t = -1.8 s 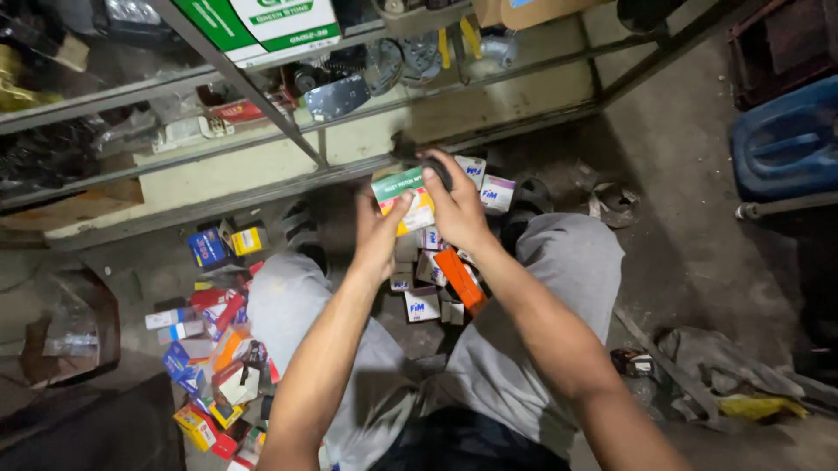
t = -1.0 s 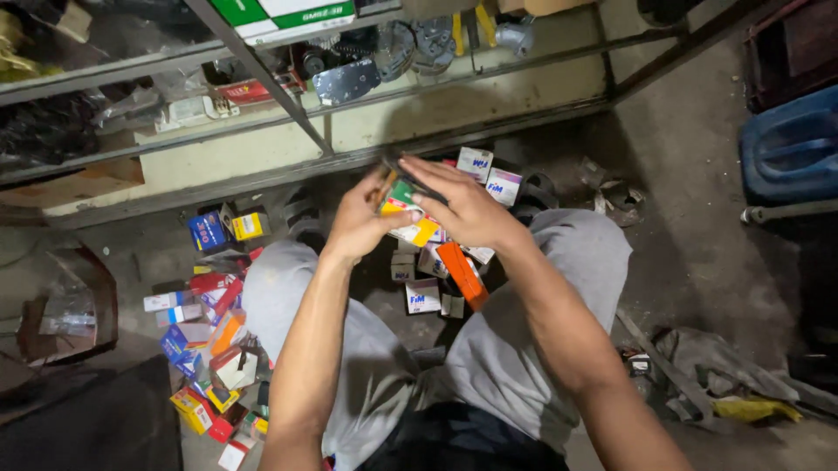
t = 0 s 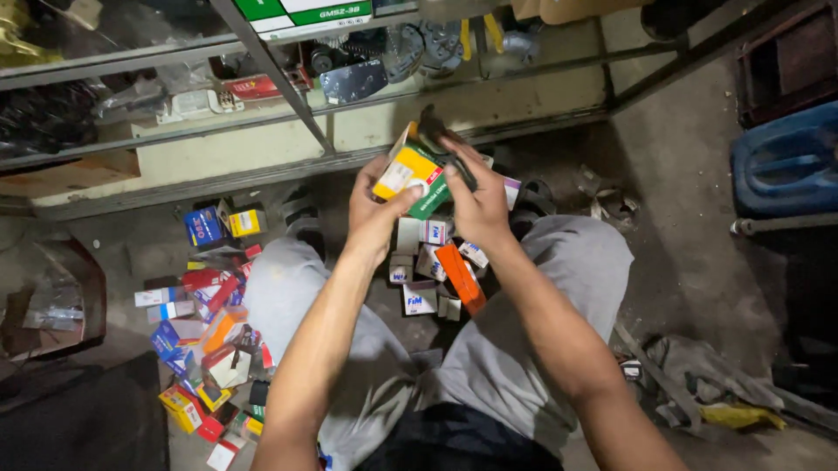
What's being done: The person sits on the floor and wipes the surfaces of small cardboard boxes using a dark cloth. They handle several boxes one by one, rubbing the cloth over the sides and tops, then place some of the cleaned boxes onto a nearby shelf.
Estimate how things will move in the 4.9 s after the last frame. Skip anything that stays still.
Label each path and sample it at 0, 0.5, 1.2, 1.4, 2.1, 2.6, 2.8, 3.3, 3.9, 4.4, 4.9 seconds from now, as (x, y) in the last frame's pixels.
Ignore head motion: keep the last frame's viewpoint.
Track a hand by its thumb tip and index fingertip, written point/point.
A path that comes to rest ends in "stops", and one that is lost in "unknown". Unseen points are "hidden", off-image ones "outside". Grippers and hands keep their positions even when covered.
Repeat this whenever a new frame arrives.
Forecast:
yellow and green cardboard box: (414, 175) (401, 161) (424, 183) (420, 191) (424, 175) (426, 186) (431, 192) (429, 197) (415, 201) (414, 186) (408, 165)
dark cloth: (443, 147) (443, 166) (449, 148) (431, 155) (439, 216) (467, 170) (471, 154) (434, 245) (455, 156) (447, 237) (500, 154)
left hand: (420, 197)/(394, 163) (412, 175)/(362, 135) (429, 205)/(408, 144) (428, 209)/(419, 169) (389, 171)/(403, 157) (413, 178)/(409, 147) (411, 178)/(414, 154) (403, 179)/(412, 160) (399, 179)/(409, 162) (413, 183)/(397, 143) (400, 178)/(373, 135)
right hand: (447, 171)/(442, 148) (446, 170)/(430, 157) (466, 156)/(444, 156) (449, 183)/(437, 166) (469, 181)/(427, 175) (473, 168)/(447, 161) (461, 178)/(453, 163) (460, 174)/(430, 165) (450, 182)/(459, 154) (459, 160)/(418, 164) (490, 140)/(492, 144)

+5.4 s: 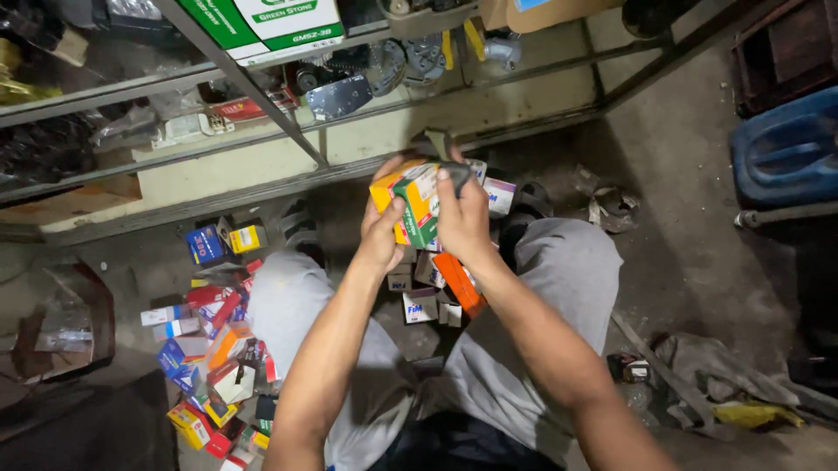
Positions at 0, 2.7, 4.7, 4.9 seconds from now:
yellow and green cardboard box: (409, 201) outside hidden hidden
dark cloth: (448, 162) (433, 181) (472, 192) (452, 224)
right hand: (445, 173)/(447, 156) (462, 148)/(443, 151) (478, 184)/(464, 164) (465, 233)/(450, 200)

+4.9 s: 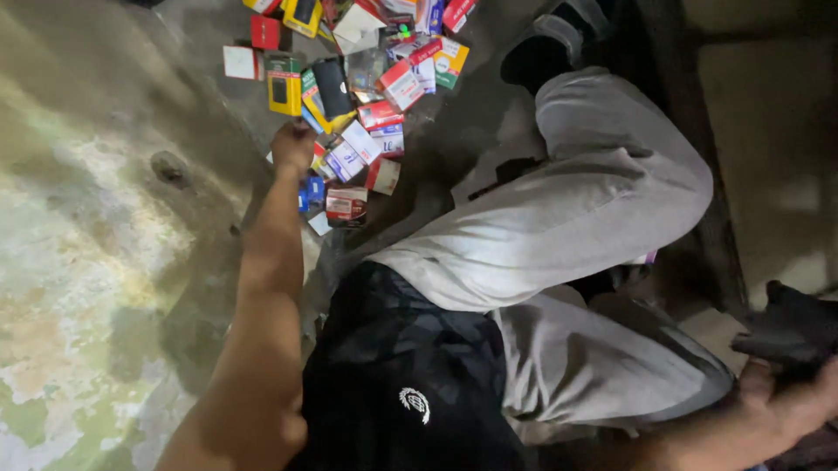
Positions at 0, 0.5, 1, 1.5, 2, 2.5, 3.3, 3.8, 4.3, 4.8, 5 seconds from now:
dark cloth: (790, 327) (785, 310) (774, 298) (798, 278) (837, 280) (778, 320) (740, 282) (776, 321) (769, 339) (771, 319) (773, 307)
yellow and green cardboard box: (449, 62) (460, 43) (476, 16) outside (803, 276) (722, 244) (727, 267) (744, 299) (740, 262) (727, 265) (703, 295)
left hand: (313, 129)/(304, 129) (463, 73)/(470, 49) (460, 49)/(467, 28) outside (831, 251)/outside (762, 229)/(772, 217) (738, 251)/(777, 225) (758, 284)/(777, 255) (758, 256)/(766, 238) (743, 258)/(744, 236) (716, 293)/(742, 265)
right hand: (801, 356)/(823, 321) (833, 330)/(818, 302) (817, 309)/(799, 288) outside (802, 303)/(789, 259) (761, 342)/(781, 303) (721, 296)/(702, 257) (766, 337)/(769, 304) (732, 351)/(765, 323) (740, 339)/(736, 297) (747, 333)/(738, 286)

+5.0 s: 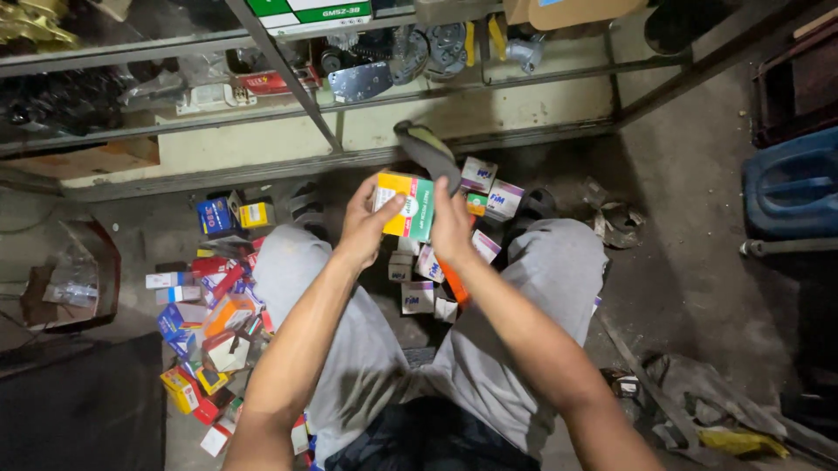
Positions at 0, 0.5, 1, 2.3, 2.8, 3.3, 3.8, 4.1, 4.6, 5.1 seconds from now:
dark cloth: (429, 154) (415, 167) (419, 165) (433, 175) (420, 189) (429, 183) (450, 173) (427, 182) (413, 207) (414, 189)
yellow and green cardboard box: (403, 207) (403, 214) (392, 201) (395, 201) (385, 201) (406, 223) (406, 191) (385, 197) (368, 201) (378, 208)
left hand: (402, 198)/(394, 172) (399, 205)/(390, 177) (355, 182)/(377, 174) (384, 182)/(394, 180) (377, 183)/(384, 184) (399, 198)/(407, 196) (354, 177)/(392, 176) (379, 194)/(385, 182) (361, 192)/(362, 177) (374, 195)/(379, 181)
right hand: (442, 180)/(417, 172) (438, 169)/(419, 165) (433, 181)/(412, 184) (430, 199)/(409, 197) (421, 211)/(409, 195) (445, 181)/(424, 198) (422, 182)/(423, 176) (427, 185)/(421, 178) (418, 216)/(399, 195) (422, 222)/(417, 170)

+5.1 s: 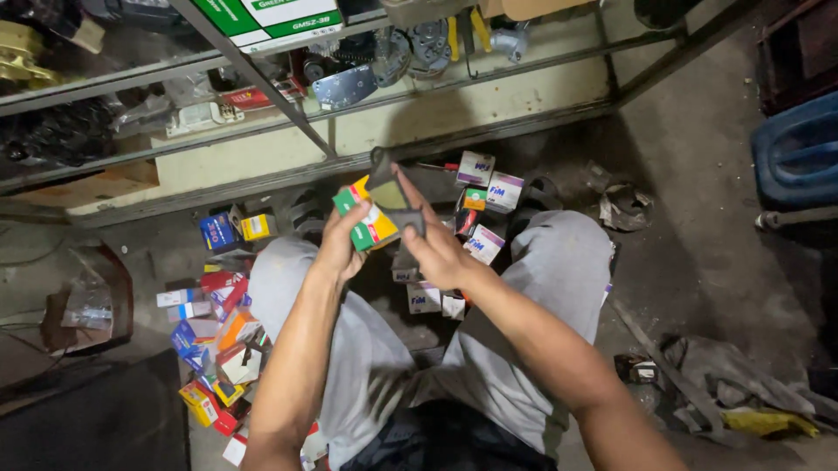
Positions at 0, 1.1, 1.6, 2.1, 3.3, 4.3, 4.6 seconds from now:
dark cloth: (394, 195) (415, 182) (448, 185) (429, 180) (406, 186) (453, 175) (404, 196)
yellow and green cardboard box: (365, 215) (393, 236) (405, 194) (392, 216) (379, 213) (410, 184) (370, 211)
left hand: (360, 202)/(364, 187) (389, 229)/(396, 206) (370, 202)/(386, 183) (380, 203)/(382, 186) (377, 199)/(378, 187) (357, 197)/(381, 179) (354, 191)/(373, 177)
right hand: (405, 228)/(397, 174) (422, 196)/(401, 192) (430, 189)/(425, 187) (431, 187)/(405, 187) (413, 190)/(401, 175) (427, 181)/(421, 182) (403, 215)/(410, 170)

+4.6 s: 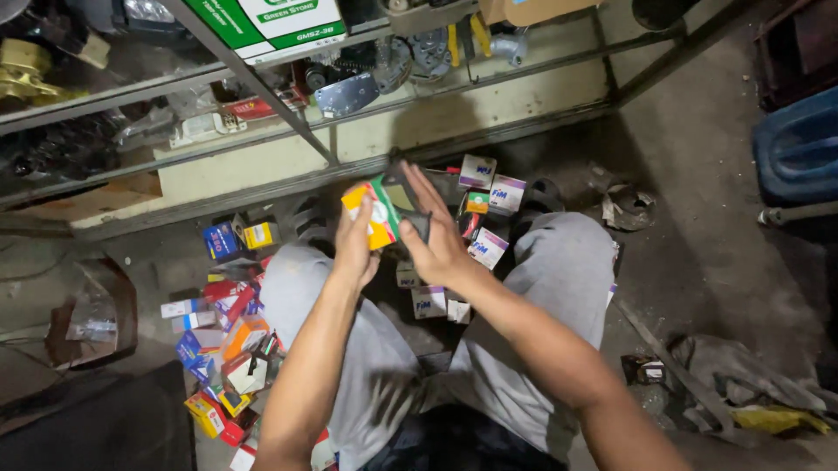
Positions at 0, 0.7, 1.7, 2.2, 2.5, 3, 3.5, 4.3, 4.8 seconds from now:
dark cloth: (405, 198) (433, 182) (421, 172) (419, 172) (409, 170) (425, 170) (413, 189) (412, 210) (411, 190)
yellow and green cardboard box: (371, 213) (396, 219) (393, 214) (397, 218) (393, 214) (399, 220) (383, 212) (367, 191) (381, 202)
left hand: (355, 193)/(373, 179) (367, 198)/(389, 180) (388, 206)/(381, 177) (403, 213)/(392, 182) (400, 213)/(386, 183) (403, 217)/(391, 186) (384, 205)/(371, 180) (345, 190)/(354, 178) (365, 198)/(351, 164)
right hand: (404, 217)/(411, 172) (432, 177)/(414, 187) (418, 197)/(428, 153) (419, 193)/(416, 161) (417, 192)/(416, 156) (423, 186)/(403, 189) (411, 208)/(397, 186) (422, 195)/(400, 196) (412, 198)/(392, 186)

